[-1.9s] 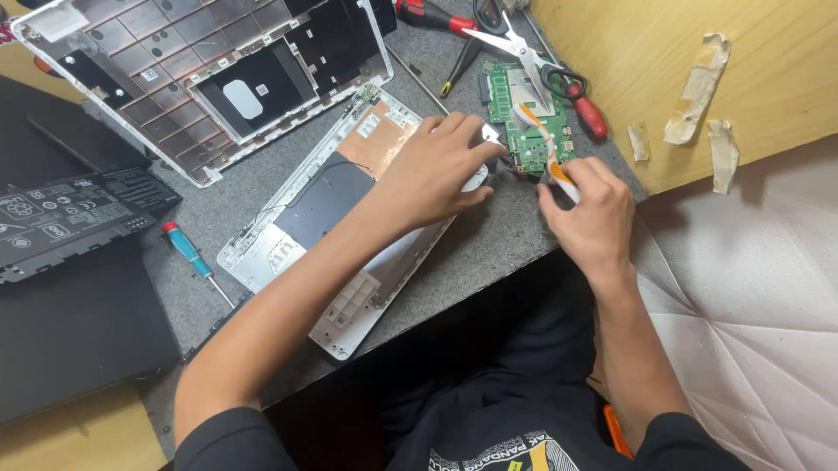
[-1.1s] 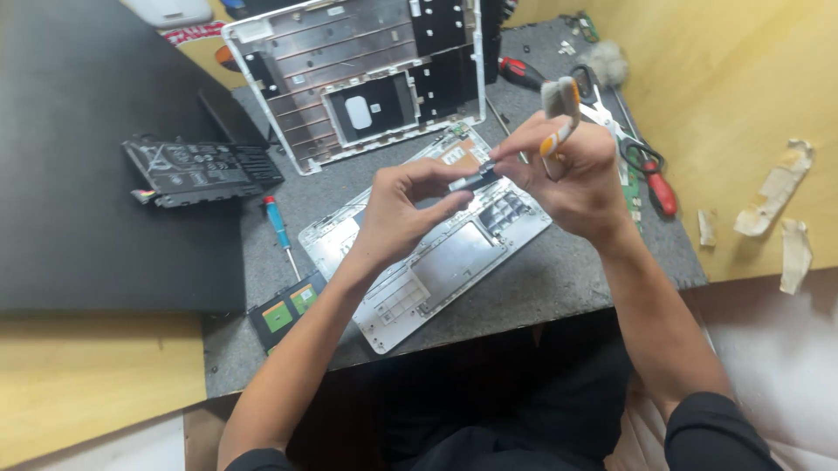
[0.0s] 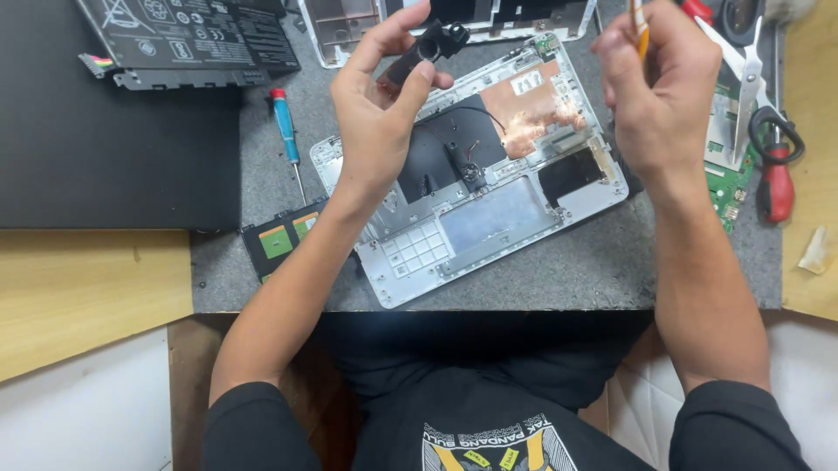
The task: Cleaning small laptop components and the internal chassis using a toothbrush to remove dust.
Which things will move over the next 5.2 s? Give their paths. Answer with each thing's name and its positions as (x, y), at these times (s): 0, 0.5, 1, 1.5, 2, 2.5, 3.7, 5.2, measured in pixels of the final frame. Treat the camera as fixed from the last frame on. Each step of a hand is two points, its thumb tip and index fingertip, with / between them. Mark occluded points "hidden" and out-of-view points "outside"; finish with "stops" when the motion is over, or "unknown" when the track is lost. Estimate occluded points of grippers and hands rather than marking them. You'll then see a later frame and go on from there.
orange and white toothbrush: (642, 33) (628, 22) (581, 57) (493, 150) (492, 148) (664, 234) (730, 267) (733, 269)
small black laptop speaker: (424, 52) (454, 68) (448, 65) (427, 56) (422, 54) (549, 150) hidden hidden
small black laptop speaker: (465, 167) (465, 167) (465, 167) (465, 167) (464, 160) (590, 231) hidden (675, 244)
left hand: (424, 64)/(423, 17) (461, 81)/(453, 46) (444, 79)/(450, 34) (421, 68)/(429, 25) (414, 65)/(422, 24) (546, 164)/(563, 112) (655, 254)/(654, 244) (664, 244)/(675, 231)
right hand: (616, 26)/(599, 54) (622, 13)/(609, 0) (571, 52)/(575, 50) (462, 199)/(503, 161) (477, 177)/(490, 160) (597, 243)/(603, 219) (658, 251)/(665, 234) (667, 253)/(677, 238)

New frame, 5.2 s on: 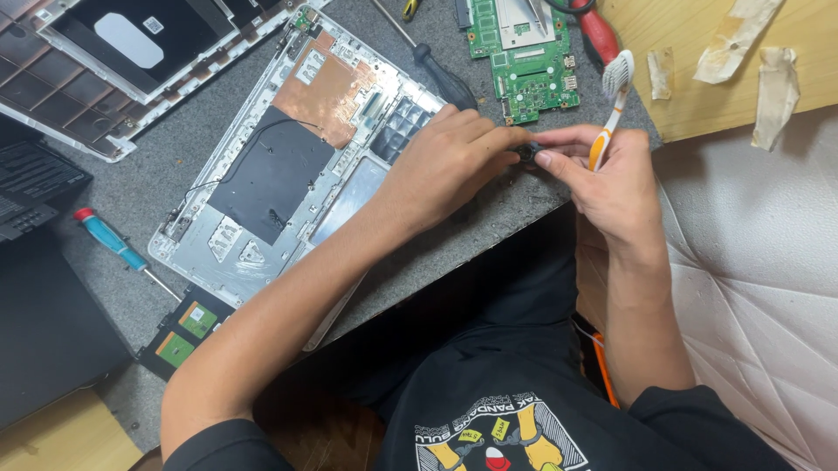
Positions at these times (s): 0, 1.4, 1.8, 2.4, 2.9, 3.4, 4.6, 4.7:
orange and white toothbrush: (602, 141) (606, 145) (602, 146) (598, 158) (626, 143) (630, 156) (283, 94) (291, 85)
small black laptop speaker: (529, 152) (524, 144) (527, 147) (531, 138) (534, 131) (535, 145) (185, 151) (190, 156)
left hand: (520, 158)/(522, 140) (515, 163)/(497, 164) (521, 140)/(510, 148) (519, 139)/(500, 167) (502, 166)/(490, 170) (515, 162)/(518, 122) (211, 150)/(173, 135) (219, 154)/(184, 145)
right hand: (540, 158)/(542, 137) (536, 149)/(537, 133) (532, 155)/(534, 136) (527, 172)/(533, 151) (558, 138)/(558, 124) (559, 156)/(559, 137) (272, 94)/(274, 97) (282, 88)/(277, 92)

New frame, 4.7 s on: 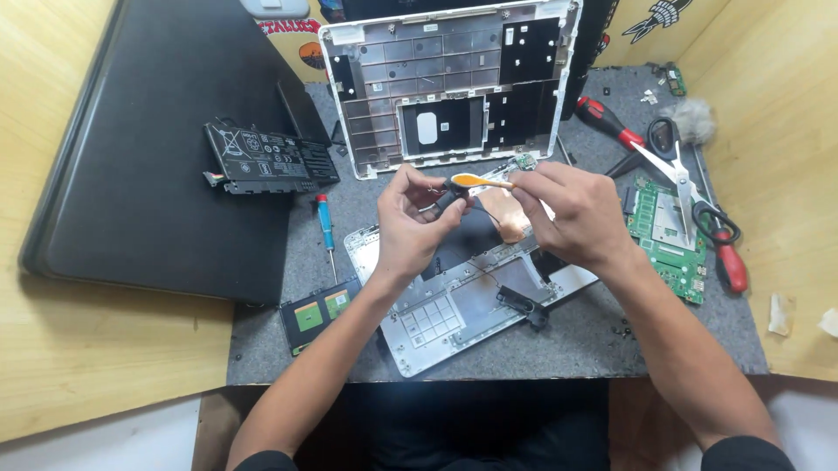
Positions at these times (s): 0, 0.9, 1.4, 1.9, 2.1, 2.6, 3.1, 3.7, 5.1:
orange and white toothbrush: (521, 188) (520, 192) (524, 188) (522, 194) (521, 194) (525, 188) (516, 183) (505, 200) (512, 196)
small black laptop speaker: (449, 196) (454, 185) (454, 190) (451, 197) (448, 195) (459, 202) (451, 190) (456, 180) (456, 198)
left hand: (466, 204)/(446, 189) (468, 197)/(446, 175) (471, 200)/(456, 163) (475, 203)/(465, 170) (470, 199)/(460, 167) (468, 196)/(474, 200) (442, 188)/(472, 194) (444, 192)/(476, 188) (472, 205)/(458, 174)
right hand: (517, 188)/(508, 188) (507, 193)/(505, 183) (516, 191)/(509, 182) (515, 195)/(506, 192) (516, 200)/(508, 196) (519, 190)/(510, 184) (512, 184)/(504, 182) (509, 210)/(504, 200) (509, 197)/(505, 194)

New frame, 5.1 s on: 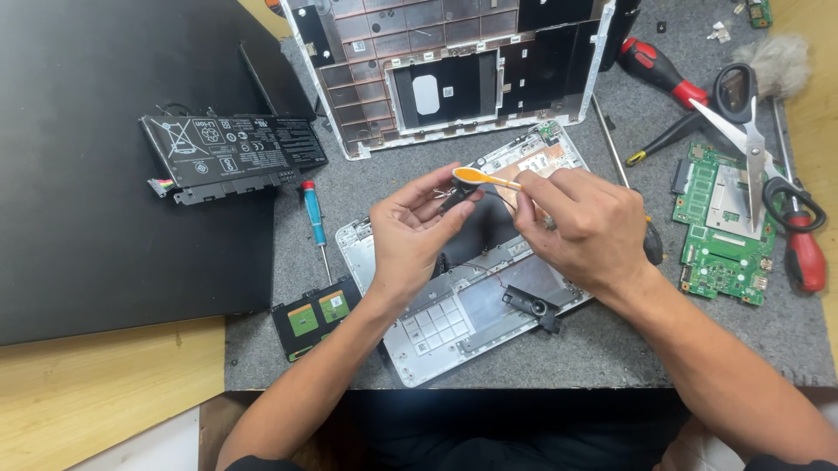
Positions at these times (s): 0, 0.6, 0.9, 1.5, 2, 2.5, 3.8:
orange and white toothbrush: (529, 190) (533, 181) (528, 189) (545, 166) (547, 163) (537, 169) (518, 190)
small black laptop speaker: (458, 195) (460, 182) (459, 175) (470, 179) (478, 179) (459, 183) (457, 187)
left hand: (478, 205)/(461, 163) (455, 190)/(435, 139) (459, 199)/(427, 141) (472, 203)/(441, 143) (482, 210)/(451, 143) (460, 200)/(437, 145) (455, 201)/(449, 156)
right hand: (525, 192)/(520, 187) (525, 185)/(523, 181) (516, 190)/(514, 187) (540, 170)/(532, 164) (545, 165)/(530, 161) (534, 174)/(521, 159) (514, 196)/(510, 189)

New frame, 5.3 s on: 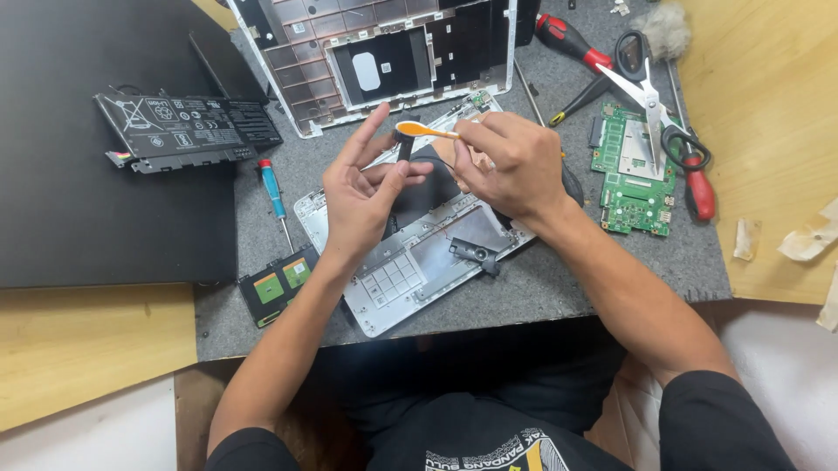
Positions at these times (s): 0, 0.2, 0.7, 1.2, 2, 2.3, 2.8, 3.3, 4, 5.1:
orange and white toothbrush: (465, 137) (451, 147) (469, 137) (459, 148) (472, 142) (458, 151) (460, 156) (463, 154) (471, 148) (491, 113)
small black laptop speaker: (403, 144) (401, 136) (407, 131) (407, 136) (404, 146) (409, 150) (408, 151) (406, 149) (414, 161) (382, 142)
left hand: (405, 164)/(383, 107) (404, 162)/(380, 107) (404, 150)/(387, 95) (407, 162)/(388, 104) (413, 176)/(406, 108) (419, 180)/(410, 117) (411, 178)/(413, 122) (413, 172)/(409, 121) (426, 199)/(419, 125) (398, 158)/(381, 108)
right hand: (456, 140)/(456, 138) (447, 152)/(442, 149) (460, 140)/(458, 140) (452, 149)/(445, 143) (464, 144)/(457, 143) (450, 151)/(442, 150) (453, 156)/(450, 155) (455, 155)/(448, 152) (462, 148)/(455, 149) (483, 111)/(475, 115)

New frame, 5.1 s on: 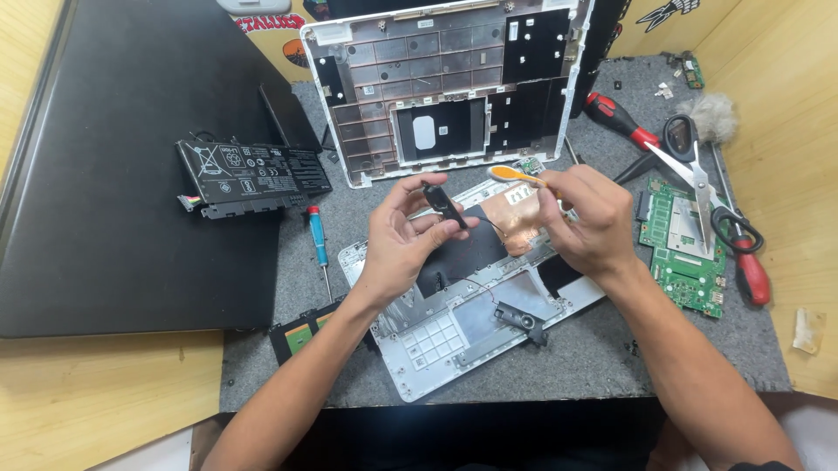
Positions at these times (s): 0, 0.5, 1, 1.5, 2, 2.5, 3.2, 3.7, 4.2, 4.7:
orange and white toothbrush: (550, 186) (534, 199) (529, 207) (524, 209) (523, 210) (523, 211) (524, 210) (517, 214) (515, 220) (522, 214)
small black laptop speaker: (444, 207) (434, 221) (421, 226) (417, 230) (419, 229) (424, 226) (453, 216) (450, 217) (457, 220) (476, 229)
left hand: (460, 225)/(445, 174) (451, 219)/(442, 228) (446, 222)/(448, 222) (443, 223)/(448, 223) (443, 223)/(448, 224) (456, 223)/(455, 217) (464, 228)/(456, 196) (464, 224)/(455, 197) (467, 228)/(459, 194) (474, 241)/(470, 192)
right hand: (543, 184)/(533, 186) (524, 199)/(523, 203) (517, 208)/(516, 209) (515, 211)/(513, 210) (515, 211)/(512, 211) (514, 213)/(511, 212) (514, 211)/(511, 209) (509, 215)/(508, 214) (505, 222)/(500, 217) (513, 215)/(504, 209)

